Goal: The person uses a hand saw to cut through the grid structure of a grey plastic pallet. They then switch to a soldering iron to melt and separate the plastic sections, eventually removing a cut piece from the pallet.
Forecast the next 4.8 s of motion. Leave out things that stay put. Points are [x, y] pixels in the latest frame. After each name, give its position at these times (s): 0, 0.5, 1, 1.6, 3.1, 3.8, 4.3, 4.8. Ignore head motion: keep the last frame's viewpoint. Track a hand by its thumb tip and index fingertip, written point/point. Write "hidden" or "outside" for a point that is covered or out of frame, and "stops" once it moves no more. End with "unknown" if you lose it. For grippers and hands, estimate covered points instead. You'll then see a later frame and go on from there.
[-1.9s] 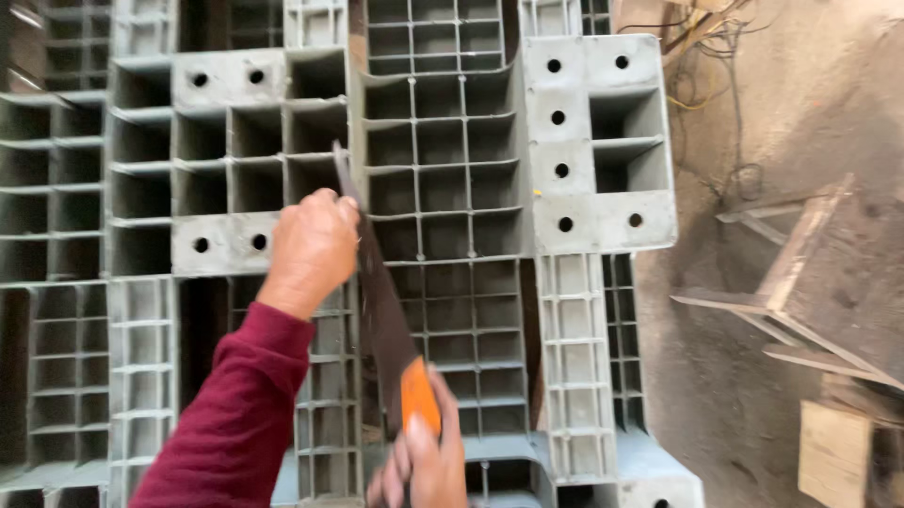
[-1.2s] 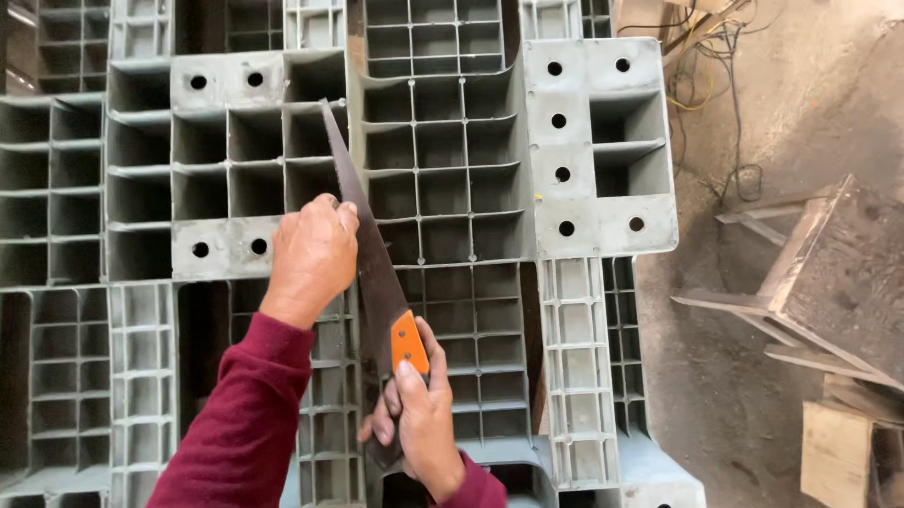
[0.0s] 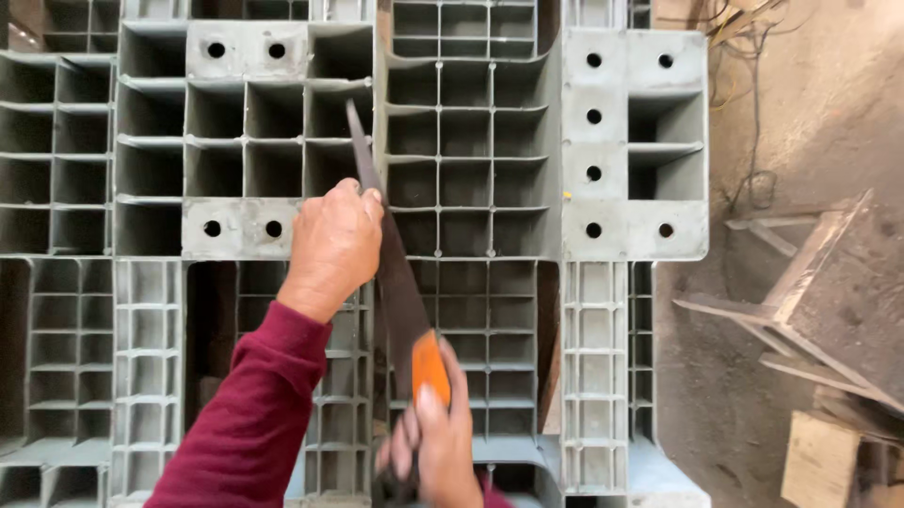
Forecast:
hand saw with orange handle: [401, 299] [417, 377] [413, 309] [410, 345] [407, 287] [400, 278] [415, 327] [399, 261]
right hand: [424, 394]/[434, 359] [429, 404]/[445, 362] [436, 385]/[440, 349] [443, 407]/[451, 375] [436, 386]/[445, 344] [434, 381]/[442, 340] [442, 390]/[457, 351] [434, 356]/[442, 319]

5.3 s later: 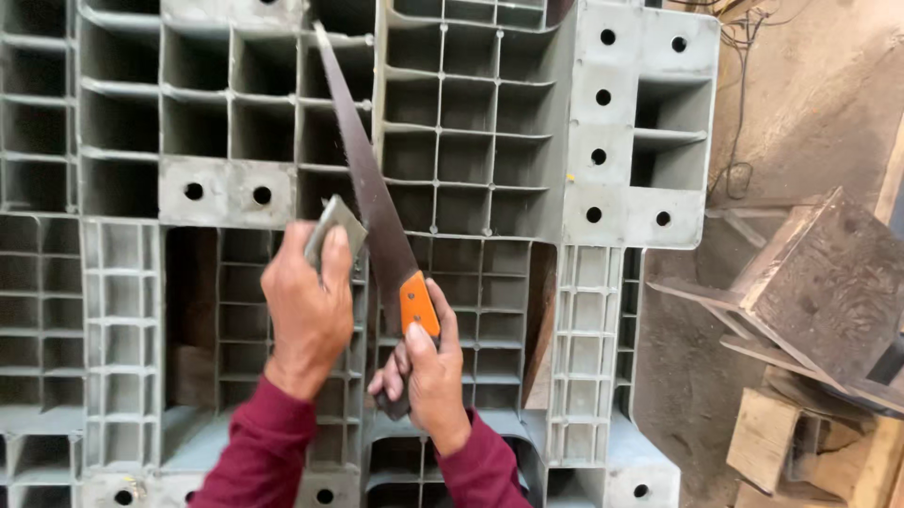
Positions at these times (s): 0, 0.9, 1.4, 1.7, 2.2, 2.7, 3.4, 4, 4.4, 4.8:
hand saw with orange handle: [383, 231] [569, 292] [719, 266] [808, 226] outside outside outside outside outside outside
small grey plastic piece: [336, 230] [366, 204] [620, 337] [711, 305] [794, 209] outside outside outside outside outside
left hand: [339, 229]/[330, 243] [362, 189]/[353, 215] [669, 369]/[651, 351] [775, 328]/[744, 307] [874, 204]/[827, 183] outside outside outside outside outside
right hand: [418, 336]/[430, 293] [564, 435]/[580, 377] [668, 420]/[701, 354] [799, 387]/[827, 307] outside outside outside outside outside outside

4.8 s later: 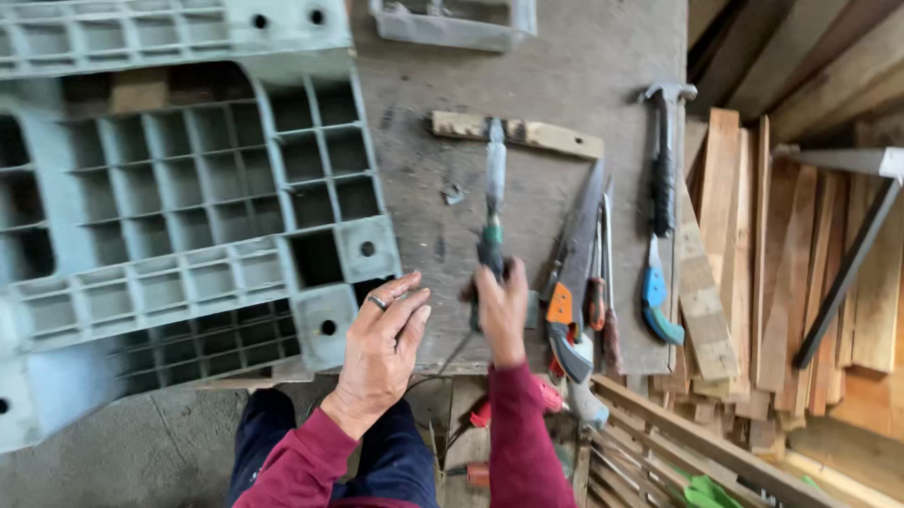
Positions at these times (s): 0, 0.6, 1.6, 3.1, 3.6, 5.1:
soldering iron with green and black handle: [492, 233] [246, 410] outside outside outside outside
left hand: [424, 312]/[423, 293] outside outside outside outside outside
right hand: [481, 268]/[490, 264] [262, 451]/[292, 400] outside outside outside outside

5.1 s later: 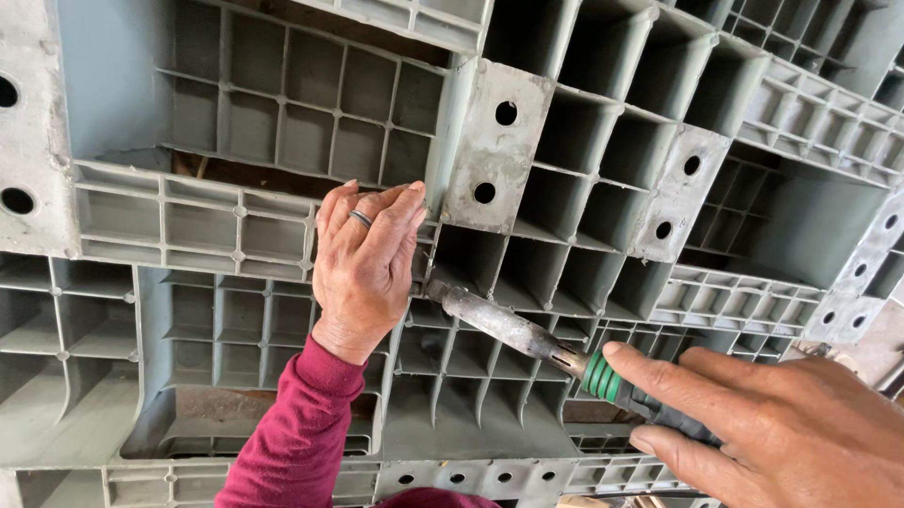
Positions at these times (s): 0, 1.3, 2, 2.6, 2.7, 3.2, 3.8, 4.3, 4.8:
soldering iron with green and black handle: [593, 373] [524, 431] [516, 429] [552, 432] [543, 431] [522, 440] [537, 428] [543, 440] [615, 395]
left hand: [419, 212]/[418, 186] [387, 198]/[384, 167] [386, 192]/[383, 166] [388, 187]/[386, 161] [387, 188]/[385, 161] [381, 187]/[378, 170] [393, 178]/[393, 150] [407, 168]/[402, 147] [412, 165]/[409, 136]
right hand: [651, 445]/[616, 357] [560, 464]/[543, 434] [554, 466]/[502, 447] [552, 485]/[578, 415] [543, 486]/[575, 417] [513, 484]/[550, 437] [537, 479]/[565, 410] [530, 483]/[565, 422] [644, 469]/[641, 376]

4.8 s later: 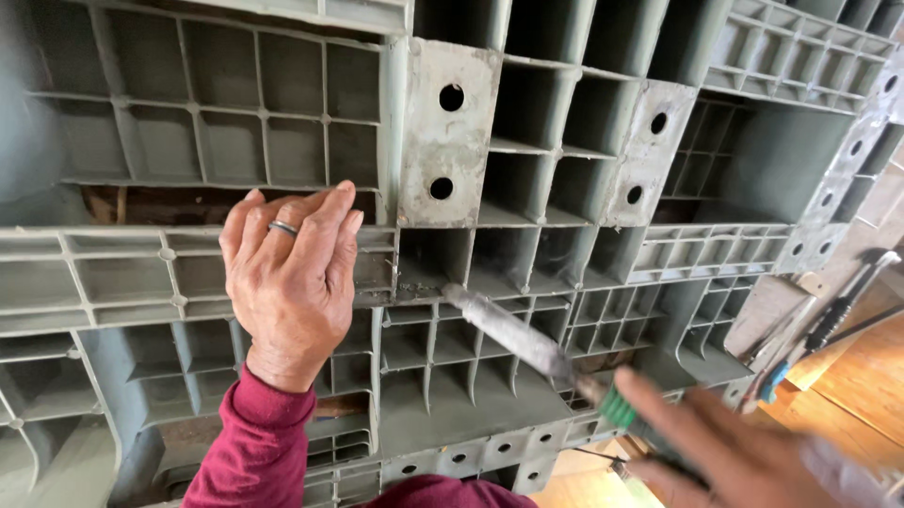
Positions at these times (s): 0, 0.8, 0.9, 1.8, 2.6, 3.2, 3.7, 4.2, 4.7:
soldering iron with green and black handle: [607, 401] [544, 423] [543, 417] [557, 323] [554, 289] [561, 321] [570, 335] [573, 314] [519, 299]
left hand: [359, 206]/[350, 174] [335, 231]/[321, 204] [338, 235]/[325, 209] [360, 222]/[337, 195] [363, 213]/[339, 185] [369, 219]/[341, 185] [391, 232]/[358, 203] [391, 226]/[358, 195] [381, 218]/[359, 213]
right hand: [642, 478]/[631, 378] outside/[590, 476] outside/[599, 468] [805, 347]/[717, 306] [810, 269]/[711, 243] [798, 340]/[677, 251] [819, 301]/[691, 231] [839, 283]/[702, 224] [820, 333]/[656, 241]

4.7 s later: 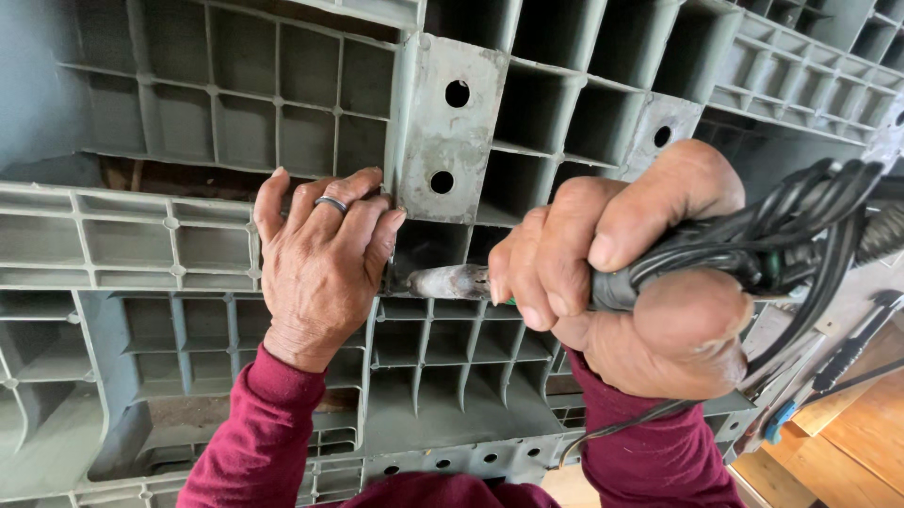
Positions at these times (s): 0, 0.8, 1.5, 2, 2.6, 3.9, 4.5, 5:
soldering iron with green and black handle: [508, 284] [494, 278] [533, 273] [521, 278] [523, 281] [542, 316] [552, 349] [442, 378]
left hand: [398, 214]/[379, 208] [400, 210]/[380, 207] [402, 208]/[382, 206] [405, 209]/[384, 210] [403, 211]/[386, 192] [404, 281]/[391, 180] [410, 277]/[380, 173] [403, 269]/[372, 167]
right hand: [734, 318]/[626, 244] [690, 308]/[603, 228] [756, 257]/[646, 221] [620, 239]/[604, 194] [619, 276]/[600, 219] [726, 370]/[666, 264] [824, 423]/[714, 312] [589, 450]/[557, 289]

